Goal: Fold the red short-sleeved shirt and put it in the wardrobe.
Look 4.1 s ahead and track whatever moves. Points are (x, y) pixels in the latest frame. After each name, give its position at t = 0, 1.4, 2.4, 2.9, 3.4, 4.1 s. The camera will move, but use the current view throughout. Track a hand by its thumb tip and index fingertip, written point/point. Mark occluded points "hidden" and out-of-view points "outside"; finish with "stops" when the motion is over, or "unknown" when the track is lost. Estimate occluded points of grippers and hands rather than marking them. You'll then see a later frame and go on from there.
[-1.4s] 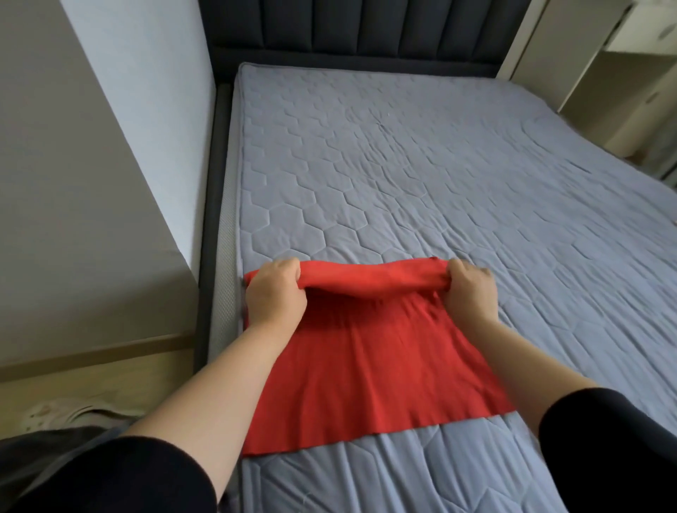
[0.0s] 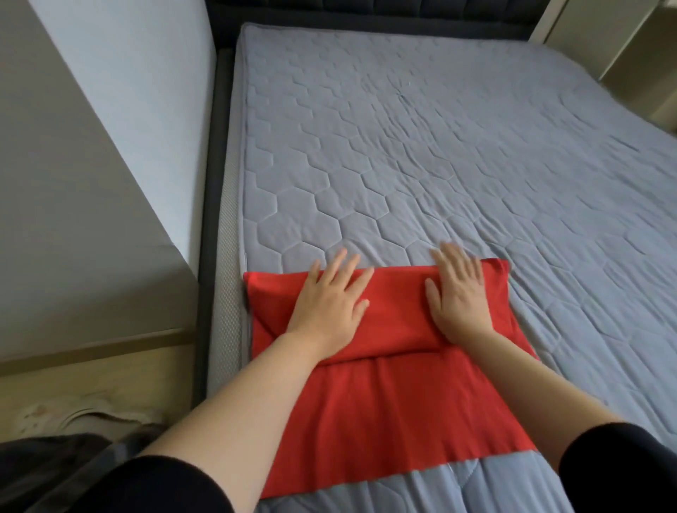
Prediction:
red short-sleeved shirt: (389, 370) (409, 371) (402, 372) (398, 370) (401, 368) (390, 374)
left hand: (363, 298)/(367, 265) (311, 330)/(291, 320) (366, 379)/(360, 332) (354, 373)/(355, 330) (354, 378)/(356, 337) (339, 365)/(342, 330)
right hand: (433, 276)/(437, 251) (530, 341)/(522, 345) (467, 346)/(473, 322) (522, 314)/(517, 334) (525, 326)/(520, 336) (417, 353)/(427, 322)

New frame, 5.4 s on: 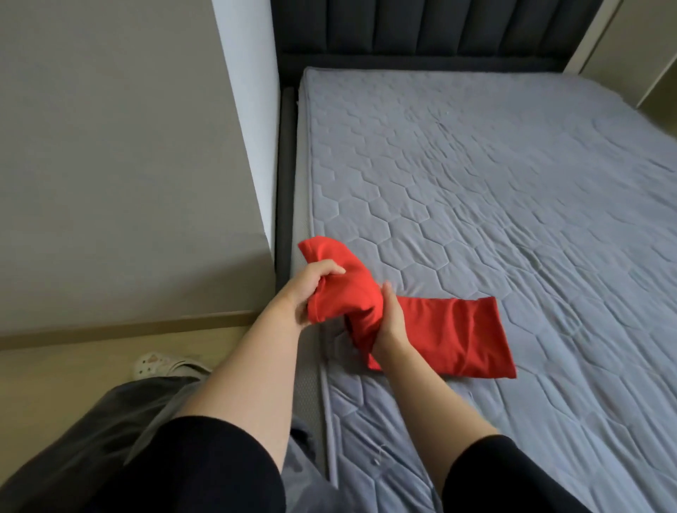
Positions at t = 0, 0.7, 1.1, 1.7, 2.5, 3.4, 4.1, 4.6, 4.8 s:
red short-sleeved shirt: (407, 323) (426, 329) (424, 338) (423, 337) (418, 337) (400, 338) stops
left hand: (342, 273)/(348, 276) (403, 317)/(407, 295) (407, 312)/(403, 287) (410, 321)/(402, 292) (401, 323)/(396, 296) (348, 287)/(339, 310) (362, 298)/(353, 308) (400, 384)/(389, 373) (380, 383)/(380, 378)
right hand: (379, 283)/(352, 287) (473, 297)/(457, 313) (460, 359)/(462, 347) (472, 298)/(468, 309) (433, 316)/(442, 323) (429, 297)/(430, 304) (436, 280)/(442, 302) (437, 340)/(446, 354) (439, 331)/(442, 337)

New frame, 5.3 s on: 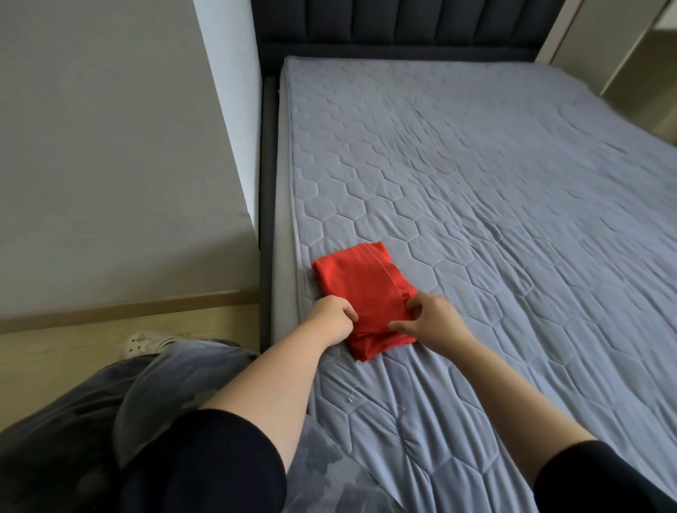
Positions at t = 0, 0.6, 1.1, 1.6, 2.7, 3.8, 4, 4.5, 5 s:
red short-sleeved shirt: (368, 296) (368, 298) (371, 294) (369, 294) (376, 300) (369, 310) (368, 307) (350, 289) (200, 244)
left hand: (343, 324)/(359, 322) (337, 315)/(349, 299) (381, 338)/(353, 333) (371, 329)/(353, 328) (364, 294)/(358, 268) (362, 315)/(356, 281) (359, 313)/(356, 278) (341, 276)/(322, 283) (186, 232)/(194, 242)
right hand: (390, 324)/(405, 313) (378, 312)/(400, 309) (394, 287)/(389, 295) (392, 279)/(391, 291) (408, 298)/(420, 315) (370, 274)/(389, 295) (370, 273)/(387, 291) (353, 245)/(368, 268) (207, 205)/(224, 225)

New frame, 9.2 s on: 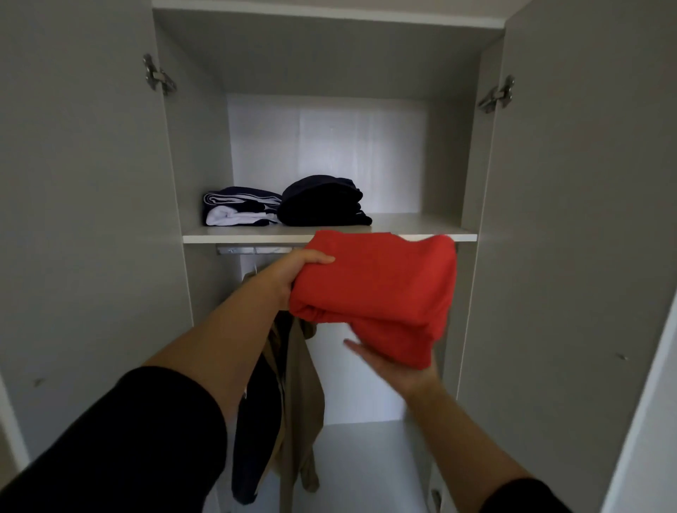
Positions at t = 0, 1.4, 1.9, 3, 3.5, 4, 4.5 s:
red short-sleeved shirt: (377, 288) (300, 155) (259, 149) (256, 190) (247, 197) (246, 189) (246, 189)
left hand: (341, 267)/(340, 271) (278, 161)/(277, 167) (229, 143)/(224, 145) (253, 182)/(247, 173) (245, 187)/(240, 181) (281, 188)/(282, 179) (477, 259)/(485, 237)
right hand: (399, 319)/(364, 315) (321, 158)/(317, 149) (280, 159)/(276, 151) (268, 174)/(280, 176) (261, 197)/(267, 199) (306, 186)/(307, 175) (544, 253)/(539, 232)

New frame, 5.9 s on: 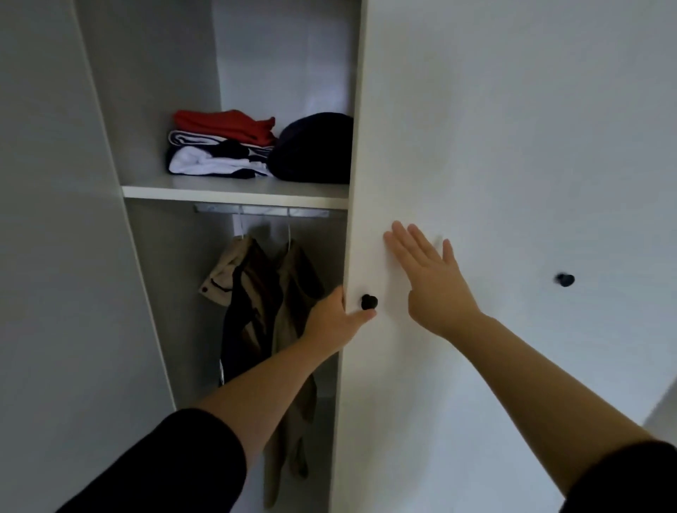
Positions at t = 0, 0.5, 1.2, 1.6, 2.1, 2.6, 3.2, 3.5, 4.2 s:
white wardrobe door: (460, 254) (442, 242) stops
white wardrobe door: (58, 264) (58, 264) (58, 264) (58, 264) (107, 250) (214, 250) (241, 221) (231, 226) (243, 231)
left hand: (375, 309)/(361, 293) (359, 277)/(351, 264) (342, 277)/(333, 268) (77, 389)/(97, 372) outside (0, 417)/(29, 383) (304, 300)/(302, 297) (324, 277)/(319, 274) (329, 271)/(316, 271)
right hand: (421, 287)/(393, 227) (390, 267)/(375, 215) (378, 268)/(364, 217) (156, 348)/(149, 323) outside (92, 375)/(68, 373) (333, 308)/(317, 309) (359, 271)/(360, 245) (360, 269)/(353, 270)

